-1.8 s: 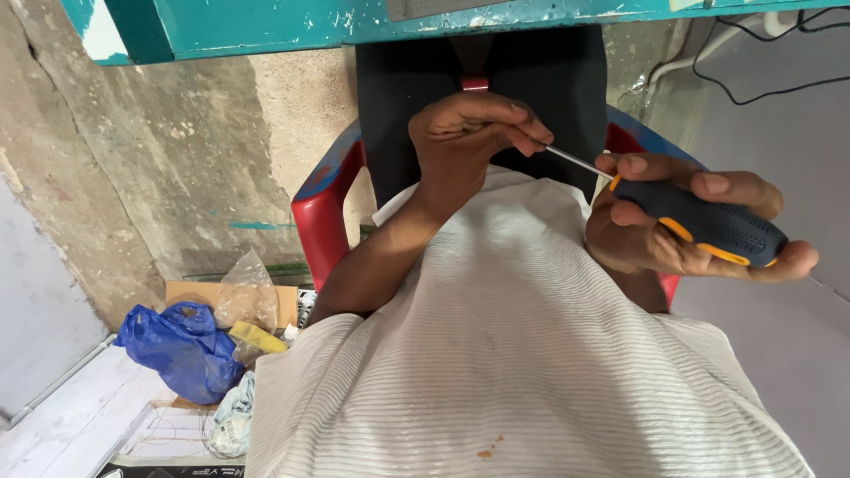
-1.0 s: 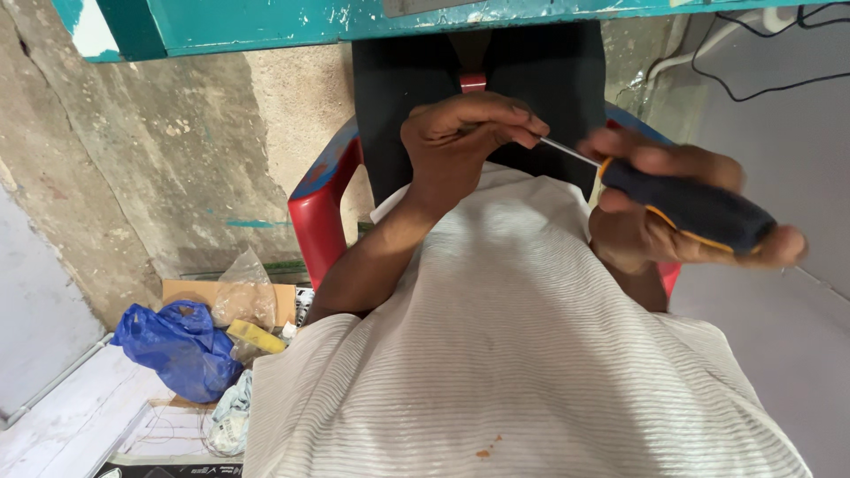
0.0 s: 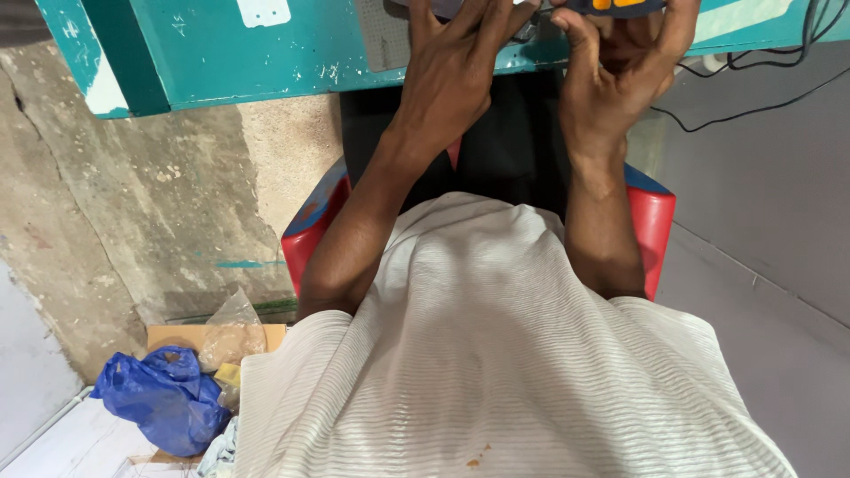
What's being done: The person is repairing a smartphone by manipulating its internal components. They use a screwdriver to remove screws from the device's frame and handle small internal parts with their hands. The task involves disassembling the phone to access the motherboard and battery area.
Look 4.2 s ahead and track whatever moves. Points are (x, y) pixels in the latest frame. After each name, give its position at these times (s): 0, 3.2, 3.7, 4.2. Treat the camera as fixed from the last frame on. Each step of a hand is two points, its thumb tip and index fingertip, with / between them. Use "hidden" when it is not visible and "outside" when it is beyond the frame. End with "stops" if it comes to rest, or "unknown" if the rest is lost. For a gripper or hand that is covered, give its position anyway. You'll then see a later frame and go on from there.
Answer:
dark blue and orange screwdriver: (618, 5) outside outside outside
right hand: (563, 4)/outside (527, 18)/outside (548, 2)/outside (556, 9)/outside

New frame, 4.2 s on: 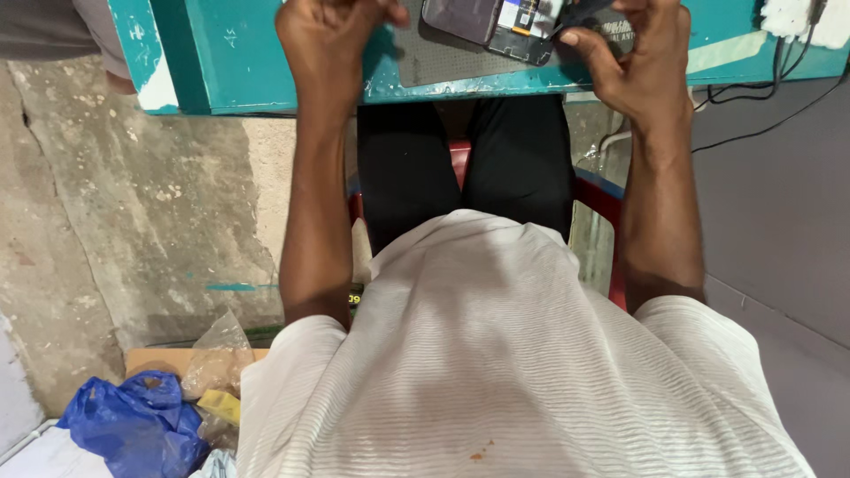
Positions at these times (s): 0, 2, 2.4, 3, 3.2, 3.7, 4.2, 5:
dark blue and orange screwdriver: (582, 11) (549, 33) (585, 49) (641, 74) (631, 92) (632, 92) (623, 92) (588, 25)
opened smartphone body with exposed battery: (526, 27) (526, 27) (526, 27) (526, 27) (526, 27) (526, 27) (526, 27) (537, 40)
right hand: (563, 36)/outside (563, 19)/(583, 15) (600, 15)/(584, 18) (588, 79)/(720, 65) (577, 97)/(716, 88) (578, 96)/(715, 91) (569, 101)/(697, 90) (572, 26)/(641, 3)

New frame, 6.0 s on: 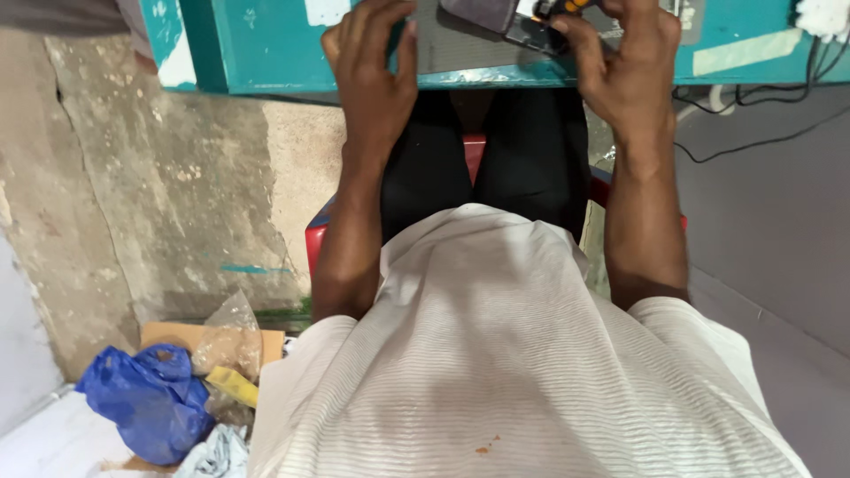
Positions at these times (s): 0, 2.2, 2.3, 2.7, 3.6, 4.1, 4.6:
dark blue and orange screwdriver: (563, 7) outside outside outside outside outside outside
right hand: (558, 8)/outside (562, 23)/outside (557, 18)/outside (570, 22)/outside (569, 18)/outside (598, 2)/outside (575, 15)/outside

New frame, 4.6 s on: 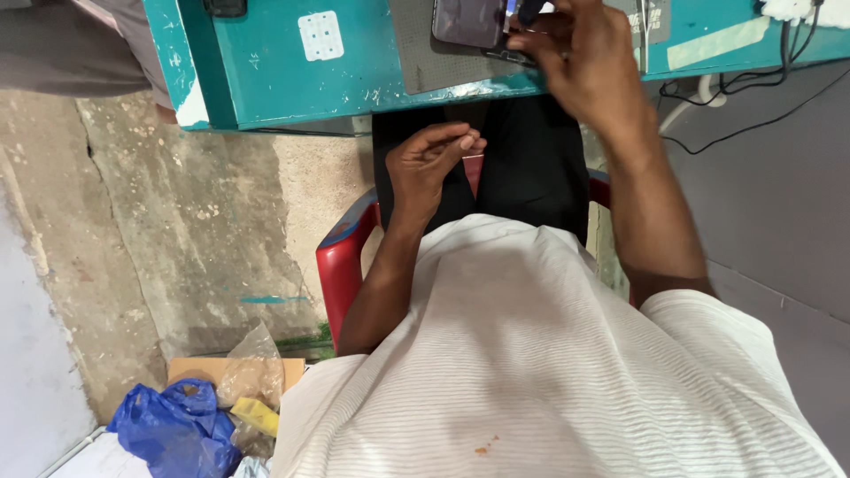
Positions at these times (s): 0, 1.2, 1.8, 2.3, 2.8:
dark blue and orange screwdriver: (531, 11) (637, 85) (627, 95) (636, 60) (613, 50)
opened smartphone body with exposed battery: (513, 32) (513, 32) (513, 32) (513, 32) (534, 31)
left hand: (465, 143)/(464, 127) (499, 128)/(492, 95) (498, 129)/(492, 98) (532, 91)/(537, 60) (511, 70)/(543, 35)
right hand: (537, 29)/outside (584, 96)/(730, 73) (578, 107)/(712, 86) (594, 75)/(696, 51) (587, 60)/(661, 37)

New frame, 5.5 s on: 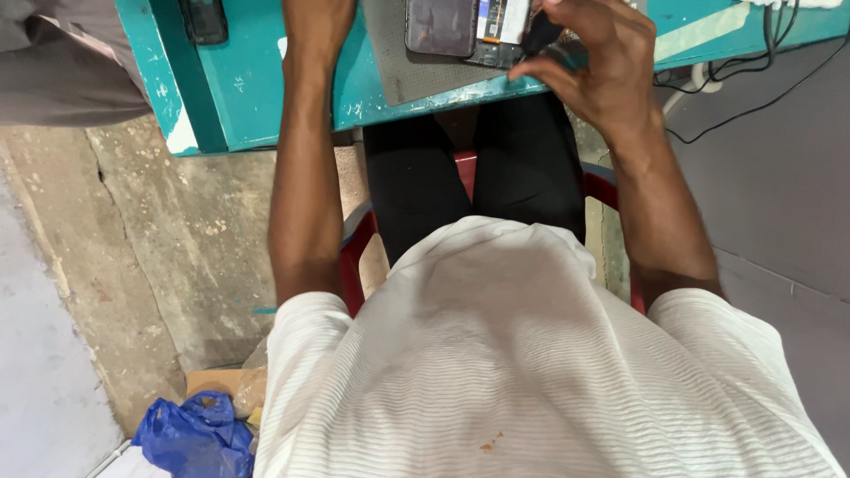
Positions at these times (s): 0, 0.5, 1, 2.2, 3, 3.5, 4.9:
right hand: (510, 80)/(545, 9) (513, 67)/(548, 8) (509, 69)/(548, 6) (525, 47)/(543, 2) (540, 46)/(553, 6) (534, 41)/outside (538, 41)/(560, 10)

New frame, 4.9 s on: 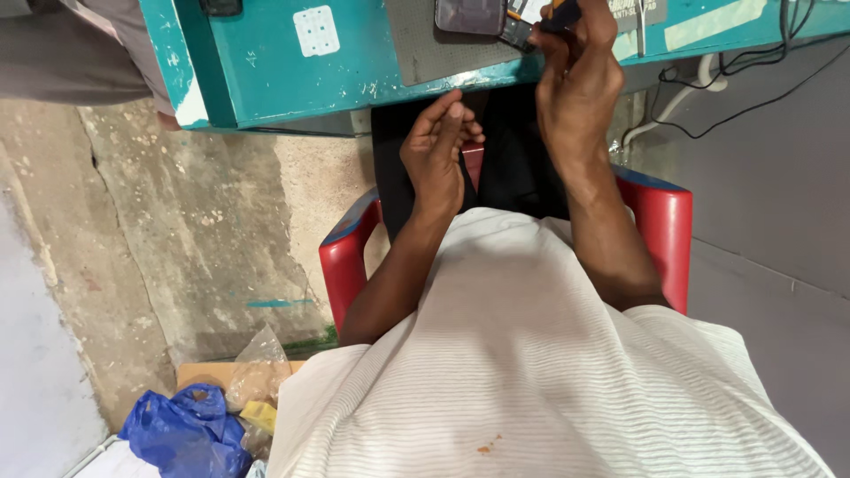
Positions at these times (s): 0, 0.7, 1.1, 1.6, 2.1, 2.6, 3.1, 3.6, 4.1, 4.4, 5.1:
dark blue and orange screwdriver: (560, 15) (608, 100) (595, 102) (606, 85) (587, 18) (570, 20) (546, 10) (537, 13) (534, 10) (518, 3) (507, 19)
opened smartphone body with exposed battery: (525, 19) (525, 19) (525, 19) (525, 19) (524, 20) (523, 11) (517, 11) outside stops
dark purple phone screen panel: (469, 16) (469, 16) (469, 16) (469, 16) (452, 21) (453, 20) (455, 20) outside stops
left hand: (457, 111)/(459, 93) (484, 102)/(488, 80) (484, 102)/(489, 82) (496, 107)/(505, 85) (476, 64)/(507, 18) (482, 64)/(506, 24) (474, 68)/(496, 31) (429, 106)/(444, 70) (445, 151)/(467, 130) (443, 168)/(467, 146) (434, 170)/(457, 144)
right hand: (556, 24)/outside (559, 107)/(681, 90) (550, 109)/(664, 94) (559, 92)/(677, 65) (549, 37)/outside (539, 35)/outside (530, 23)/outside (507, 37)/outside (513, 45)/outside (491, 50)/outside (496, 41)/outside

